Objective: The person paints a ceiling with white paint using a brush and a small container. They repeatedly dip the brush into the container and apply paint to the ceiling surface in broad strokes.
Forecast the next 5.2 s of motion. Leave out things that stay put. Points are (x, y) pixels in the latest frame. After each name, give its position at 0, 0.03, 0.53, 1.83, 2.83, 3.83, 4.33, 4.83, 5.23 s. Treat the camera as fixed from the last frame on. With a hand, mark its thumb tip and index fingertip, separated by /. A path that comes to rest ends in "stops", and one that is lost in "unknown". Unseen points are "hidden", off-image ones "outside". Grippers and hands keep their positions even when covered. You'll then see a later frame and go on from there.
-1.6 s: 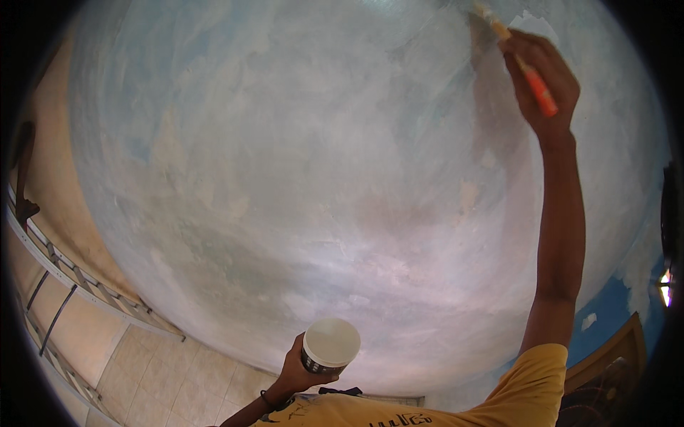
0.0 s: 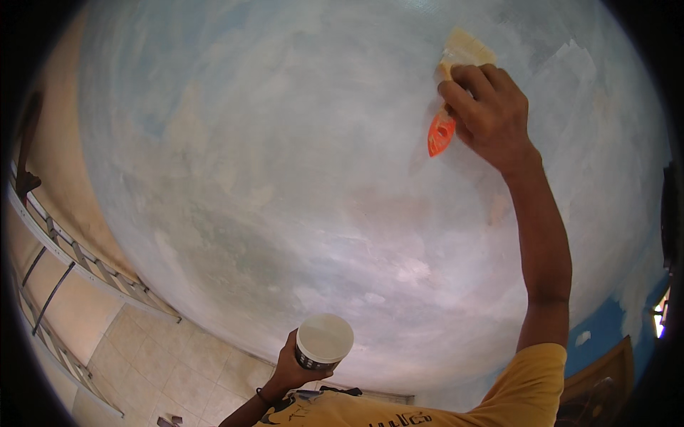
wide paintbrush with orange-tipped handle: (454, 91) (452, 95) (541, 26) (564, 113) (402, 331) (342, 334) (335, 340) (383, 322) (387, 324)
small white paint tub with black label: (324, 343) (323, 341) (324, 340) (323, 347) (329, 338) (329, 341) (328, 342) (331, 331) (343, 330)
left hand: (332, 371)/(310, 327) (332, 370)/(310, 326) (334, 372)/(313, 325) (331, 378)/(312, 330) (332, 367)/(315, 317) (332, 363)/(316, 313) (333, 364)/(316, 316) (335, 358)/(317, 308) (349, 357)/(331, 307)
right hand: (459, 92)/(450, 82) (454, 98)/(445, 90) (523, 27)/(527, 21) (540, 113)/(550, 102) (400, 335)/(407, 324) (333, 340)/(339, 326) (324, 345)/(329, 333) (398, 316)/(396, 313) (408, 322)/(400, 320)

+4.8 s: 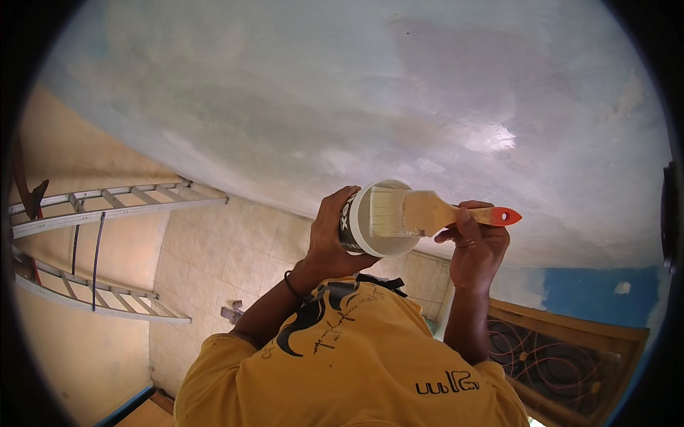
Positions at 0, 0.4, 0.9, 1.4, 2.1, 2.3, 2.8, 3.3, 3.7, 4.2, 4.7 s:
wide paintbrush with orange-tipped handle: (444, 216) (447, 212) (606, 182) hidden hidden hidden hidden hidden hidden hidden hidden
small white paint tub with black label: (377, 219) (392, 218) (409, 222) (408, 222) (397, 225) (395, 221) (390, 221) (398, 222) (387, 215) (397, 222) (398, 223)
left hand: (380, 251)/(358, 189) (397, 254)/(377, 187) (409, 265)/(400, 200) (411, 264)/(398, 201) (404, 267)/(388, 201) (402, 263)/(384, 199) (402, 263)/(379, 200) (400, 260)/(386, 200) (396, 256)/(379, 197) (404, 261)/(389, 204) (404, 263)/(393, 204)
right hand: (464, 211)/(461, 204) (472, 214)/(464, 209) (616, 208)/(619, 191) unknown

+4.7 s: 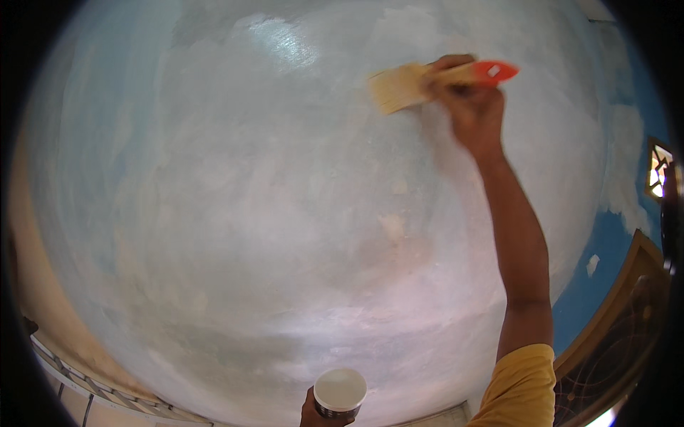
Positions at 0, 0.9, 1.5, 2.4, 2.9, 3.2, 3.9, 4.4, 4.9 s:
wide paintbrush with orange-tipped handle: (440, 80) (533, 80) (502, 113) (518, 78) (536, 68) (474, 136) (510, 187) (456, 282) (426, 333)
small white paint tub with black label: (339, 394) (348, 394) (343, 399) (336, 388) (353, 393) (348, 395) (342, 400) (338, 400) (345, 398)
left hand: (355, 417)/(331, 383) (362, 418)/(342, 382) (358, 424)/(337, 387) (353, 413)/(333, 379) (365, 419)/(348, 383) (359, 421)/(342, 386) outside/(336, 392) (354, 425)/(336, 394) (358, 423)/(332, 387)
right hand: (438, 86)/(442, 75) (530, 74)/(531, 69) (496, 115)/(497, 109) (514, 74)/(516, 69) (524, 69)/(525, 64) (469, 133)/(468, 126) (491, 191)/(494, 184) (452, 286)/(453, 286) (417, 339)/(424, 334)

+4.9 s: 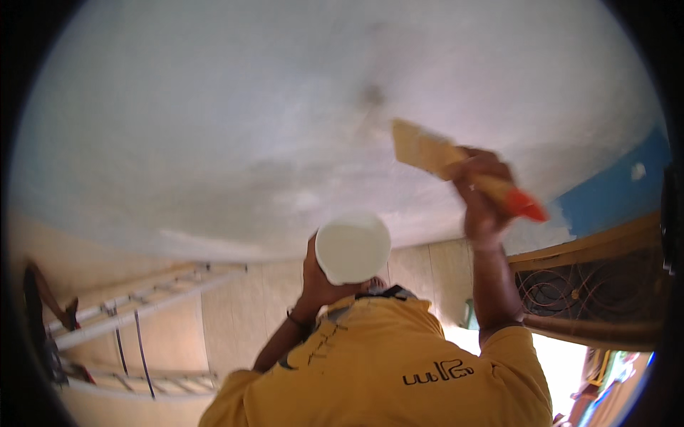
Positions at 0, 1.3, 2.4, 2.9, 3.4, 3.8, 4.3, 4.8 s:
wide paintbrush with orange-tipped handle: (466, 170) (371, 240) (386, 251) (378, 223) (395, 212) (405, 183) hidden hidden
small white paint tub with black label: (353, 248) (360, 246) (359, 246) (356, 227) (362, 219) (349, 214) (342, 225) (303, 232)
left hand: (370, 284)/(337, 232) (367, 269)/(334, 222) (370, 274)/(343, 226) (372, 256)/(351, 211) (373, 246)/(346, 201) (368, 245)/(330, 196) (364, 267)/(327, 217) (330, 261)/(285, 231)
right hand: (451, 177)/(463, 171) (358, 250)/(361, 235) (370, 251)/(375, 239) (365, 228)/(371, 214) (376, 215)/(382, 209) (422, 177)/(419, 171) unknown

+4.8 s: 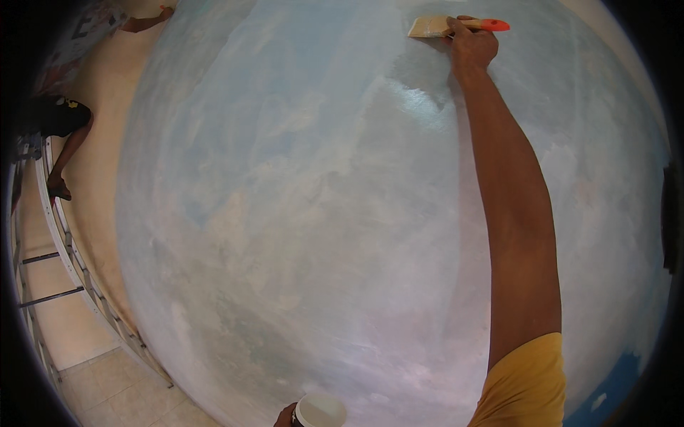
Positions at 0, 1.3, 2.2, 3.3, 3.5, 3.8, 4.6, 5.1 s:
wide paintbrush with orange-tipped handle: (456, 26) (443, 8) (599, 120) (580, 85) (560, 75) (525, 60) (405, 39) (449, 15)
small white paint tub with black label: (318, 412) (299, 407) (321, 412) (313, 416) (310, 411) (304, 416) (292, 408) (289, 409)
left hand: outside/(301, 403) outside/(284, 399) outside/(310, 402) outside/(300, 402) outside/(297, 402) outside/(289, 406) outside/(279, 400) outside/(274, 401)
right hand: (449, 18)/(456, 18) (440, 6)/(445, 9) (600, 114)/(602, 112) (567, 88)/(571, 78) (488, 41)/(476, 19) (368, 24)/(358, 13) (410, 40)/(402, 30) outside

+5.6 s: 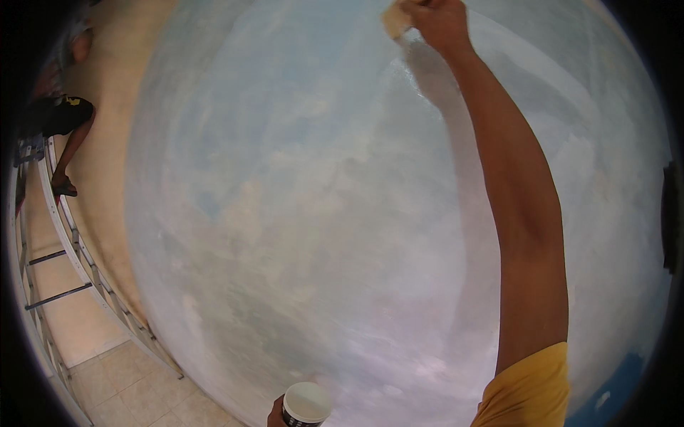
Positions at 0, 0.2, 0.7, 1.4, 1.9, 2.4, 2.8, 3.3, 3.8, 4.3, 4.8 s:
wide paintbrush with orange-tipped handle: (411, 9) (506, 37) (440, 20) (562, 108) (620, 133) (436, 384) (388, 404) (357, 409) (375, 402) (381, 402) (381, 403)
small white paint tub with black label: (306, 406) (313, 405) (314, 403) (331, 411) (338, 422) (338, 409) (346, 412) (345, 415) (341, 414) (334, 410) (340, 410)
left hand: outside/(293, 396) outside/(297, 393) outside/(303, 394) outside/(323, 400) outside/(325, 409) outside/(320, 390) outside/(330, 387) outside/(331, 391) outside/(320, 393) stops
right hand: (415, 7)/(417, 5) (499, 28)/(505, 30) (458, 27)/(456, 20) (562, 111)/(561, 99) (612, 130)/(616, 127) (443, 384)/(452, 375) (376, 409)/(381, 399) (344, 415)/(348, 404) (365, 404)/(369, 398) (391, 399)/(392, 395) (399, 401)/(392, 399)

